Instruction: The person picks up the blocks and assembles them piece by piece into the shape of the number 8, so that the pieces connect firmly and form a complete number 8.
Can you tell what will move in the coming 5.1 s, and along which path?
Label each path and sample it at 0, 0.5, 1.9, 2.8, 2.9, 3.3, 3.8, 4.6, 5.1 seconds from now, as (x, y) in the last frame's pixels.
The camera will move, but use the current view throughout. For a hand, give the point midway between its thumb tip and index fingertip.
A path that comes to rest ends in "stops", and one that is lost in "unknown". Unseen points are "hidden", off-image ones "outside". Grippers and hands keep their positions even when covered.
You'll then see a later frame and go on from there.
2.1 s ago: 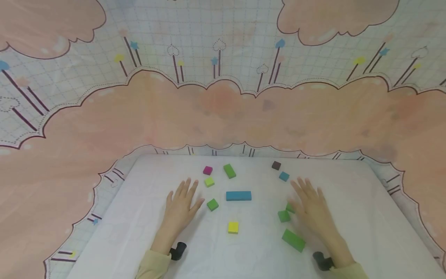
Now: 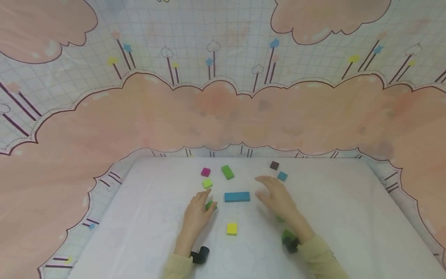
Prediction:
long blue block: (237, 197) (237, 197) (237, 197) (237, 197) (237, 197) (237, 197) (239, 197) (243, 194) (247, 195)
green square block: (210, 205) (210, 205) (211, 206) (211, 207) (211, 207) (211, 207) (213, 207) (222, 204) (231, 206)
left hand: (209, 196) (208, 197) (206, 206) (206, 208) (206, 208) (206, 208) (208, 207) (217, 204) (225, 205)
right hand: (251, 185) (246, 187) (239, 193) (239, 195) (239, 196) (239, 196) (240, 196) (246, 193) (250, 194)

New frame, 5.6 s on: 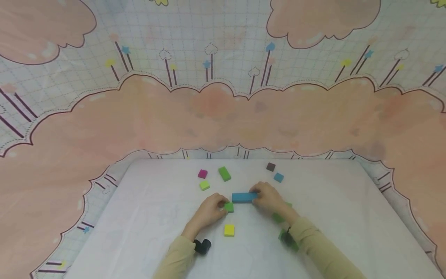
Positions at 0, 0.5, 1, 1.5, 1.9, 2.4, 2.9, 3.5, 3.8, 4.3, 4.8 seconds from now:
right hand: (247, 197) (246, 198) (246, 199) (246, 199) (250, 196) (262, 193) (273, 195) (281, 201) (283, 204) stops

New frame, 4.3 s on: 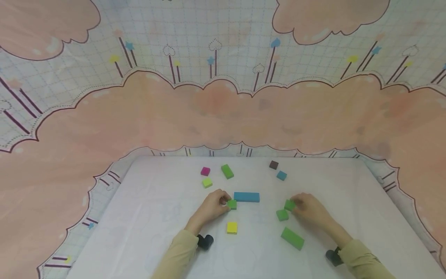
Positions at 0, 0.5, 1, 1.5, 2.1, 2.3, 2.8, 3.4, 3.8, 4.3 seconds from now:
green square block: (289, 205) (290, 206) (290, 205) (290, 204) (287, 200) (284, 199) (278, 198) (271, 198) (267, 198) (265, 201)
right hand: (287, 204) (287, 205) (288, 205) (288, 202) (284, 198) (282, 197) (275, 196) (269, 197) (265, 197) (263, 198)

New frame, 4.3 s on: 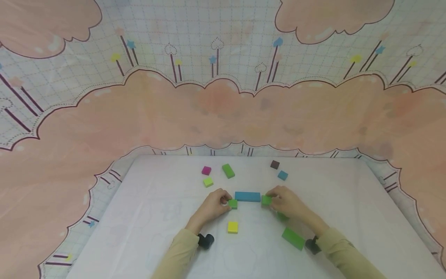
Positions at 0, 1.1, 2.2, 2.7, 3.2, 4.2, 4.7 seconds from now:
left hand: (226, 203) (226, 203) (226, 204) (227, 203) (225, 203) (225, 216) (227, 224)

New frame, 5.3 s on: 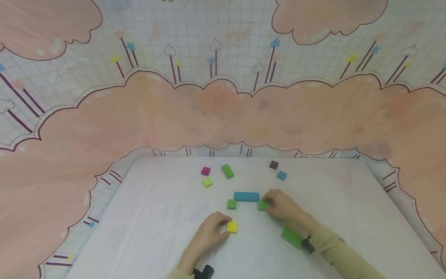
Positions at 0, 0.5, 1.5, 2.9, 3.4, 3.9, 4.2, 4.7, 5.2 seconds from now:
yellow square block: (232, 227) (232, 228) (234, 223) (234, 215) stops
left hand: (225, 227) (225, 227) (227, 224) (227, 216) stops
right hand: (260, 205) (260, 204) (260, 204) (260, 204) (259, 204) (259, 204) (260, 203) (267, 203) (274, 207)

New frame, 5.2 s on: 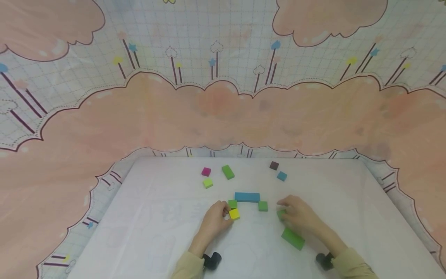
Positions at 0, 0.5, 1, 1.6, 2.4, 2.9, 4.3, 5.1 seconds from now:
green square block: (282, 215) (282, 215) (283, 216) (282, 215) (278, 213) (274, 213) (263, 215) (262, 216)
right hand: (275, 208) (279, 213) (280, 214) (280, 214) (276, 211) (271, 212) (262, 215) (261, 215)

